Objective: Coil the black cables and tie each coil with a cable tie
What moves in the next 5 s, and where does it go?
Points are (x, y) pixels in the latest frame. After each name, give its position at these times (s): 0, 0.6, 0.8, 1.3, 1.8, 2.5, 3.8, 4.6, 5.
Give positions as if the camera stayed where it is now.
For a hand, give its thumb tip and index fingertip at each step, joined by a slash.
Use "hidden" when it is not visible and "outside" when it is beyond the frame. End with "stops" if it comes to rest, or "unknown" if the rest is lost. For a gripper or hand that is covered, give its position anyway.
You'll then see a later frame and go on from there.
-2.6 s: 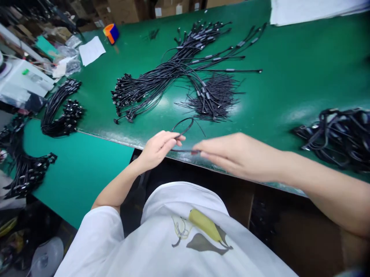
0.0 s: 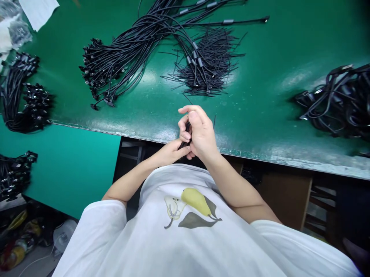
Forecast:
black cable: (186, 135) (189, 141) (189, 143) (187, 130) (190, 124) (185, 141) (192, 117) (192, 120) (193, 122)
black cable tie: (214, 122) (214, 122) (214, 122) (213, 133) (183, 129) hidden (186, 125) (192, 127) (191, 129)
left hand: (196, 148)/(188, 152) (195, 139)/(193, 146) (195, 139)/(194, 149) (187, 135)/(182, 143) (190, 129)/(194, 127) (186, 139)/(192, 136) (186, 128)/(193, 119) (188, 143)/(194, 148) (192, 135)/(202, 119)
right hand: (190, 109)/(184, 114) (198, 97)/(196, 117) (197, 103)/(193, 121) (218, 128)/(215, 126) (190, 137)/(189, 138) (190, 140)/(190, 140) (187, 126)/(188, 135) (194, 120)/(200, 132) (191, 131)/(199, 144)

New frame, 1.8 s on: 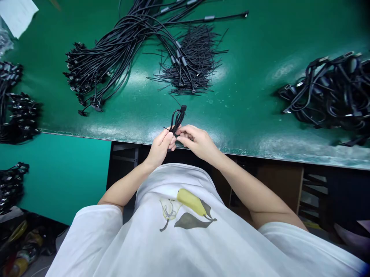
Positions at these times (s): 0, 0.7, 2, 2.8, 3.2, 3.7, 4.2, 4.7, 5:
black cable: (176, 125) (173, 142) (176, 119) (177, 122) (176, 125) (178, 123) (182, 128) (188, 121) (186, 135)
black cable tie: (170, 131) hidden (169, 129) (175, 130) (172, 132) (173, 129) (181, 130) (185, 133) (187, 135)
left hand: (175, 131)/(180, 128) (174, 140)/(180, 136) (172, 130)/(178, 120) (176, 144)/(182, 149) (176, 137)/(186, 120) (178, 132)/(179, 125) (184, 134)/(192, 134) (185, 126)/(189, 129) (187, 130)/(194, 141)
right hand: (178, 138)/(177, 139) (177, 141)/(178, 141) (172, 127)/(175, 137) (177, 123)/(186, 133) (173, 134)/(185, 146) (176, 124)/(191, 117) (192, 112)/(180, 109) (184, 115)/(182, 116) (188, 111)/(181, 122)

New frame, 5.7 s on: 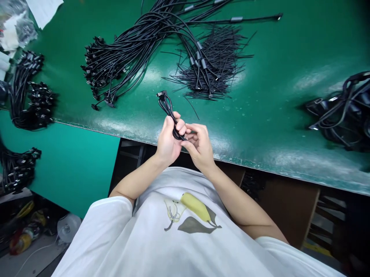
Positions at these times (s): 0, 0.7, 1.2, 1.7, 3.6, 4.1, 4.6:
black cable: (171, 117) (222, 113) hidden hidden hidden hidden hidden
left hand: (168, 115)/(178, 116) (203, 136)/(203, 121) (125, 94)/(122, 88) (130, 96)/(133, 94) (138, 51)/(140, 50) (127, 60)/(132, 62) (130, 80)/(130, 72)
right hand: (180, 142)/(184, 126) (233, 124)/(230, 114) unknown

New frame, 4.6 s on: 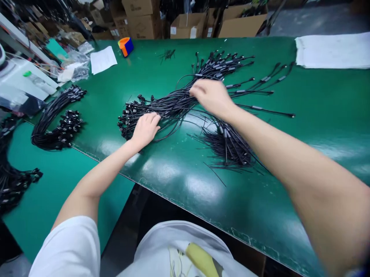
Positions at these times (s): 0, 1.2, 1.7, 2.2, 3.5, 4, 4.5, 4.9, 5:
black cable: (190, 94) outside (360, 162) (225, 193) (199, 191) (222, 212) (228, 222) (236, 239) (237, 225)
left hand: (159, 128)/(160, 122) (153, 39)/(157, 64) (159, 178)/(163, 182) (186, 181)/(179, 180) (204, 195)/(206, 186) (226, 221)/(216, 224) (232, 250)/(213, 225) (218, 216)/(223, 218) (235, 236)/(227, 239)

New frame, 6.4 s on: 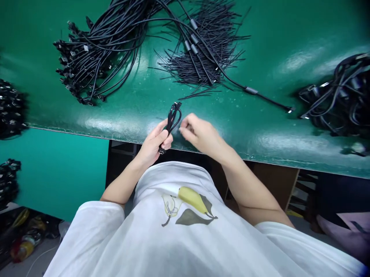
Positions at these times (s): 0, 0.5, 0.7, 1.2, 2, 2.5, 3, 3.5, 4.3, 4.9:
black cable: (171, 125) (177, 129) (183, 134) (177, 147) (175, 139) (176, 139) (171, 146) (180, 124) (182, 142) (183, 137)
black cable tie: (180, 129) hidden hidden hidden (176, 141) hidden hidden hidden hidden (182, 140)
left hand: (171, 129)/(174, 122) (174, 140)/(180, 128) (175, 145)/(184, 134) (172, 149)/(171, 155) (176, 143)/(184, 140) (178, 142)/(176, 146) (180, 143)/(173, 146) (174, 130)/(181, 124) (178, 146)/(185, 151) (188, 150)/(195, 127)
right hand: (181, 129)/(181, 129) (168, 149)/(163, 151) (169, 156)/(167, 157) (170, 155)/(167, 154) (180, 142)/(177, 144) (177, 144)/(175, 144) (178, 145)/(178, 143) (178, 131)/(180, 132) (183, 137)/(189, 147) (184, 144)/(188, 150)

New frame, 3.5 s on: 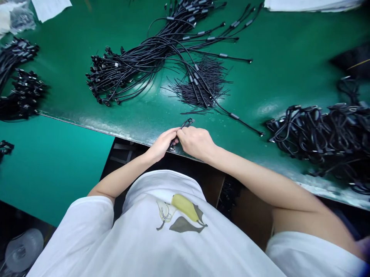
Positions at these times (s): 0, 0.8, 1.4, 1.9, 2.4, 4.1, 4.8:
black cable: (182, 131) (183, 144) (184, 140) (180, 145) (181, 140) hidden hidden
black cable: (209, 95) (209, 95) (209, 95) (209, 95) (209, 95) outside (275, 35)
left hand: (177, 135)/(183, 131) (180, 145)/(184, 151) (188, 148)/(194, 133) (184, 136)/(196, 140) (183, 128)/(184, 136) (146, 36)/(146, 44) (139, 9)/(137, 24)
right hand: (179, 136)/(180, 138) (184, 139)/(188, 149) (185, 145)/(186, 152) (187, 139)/(188, 139) (185, 147)/(190, 144) unknown

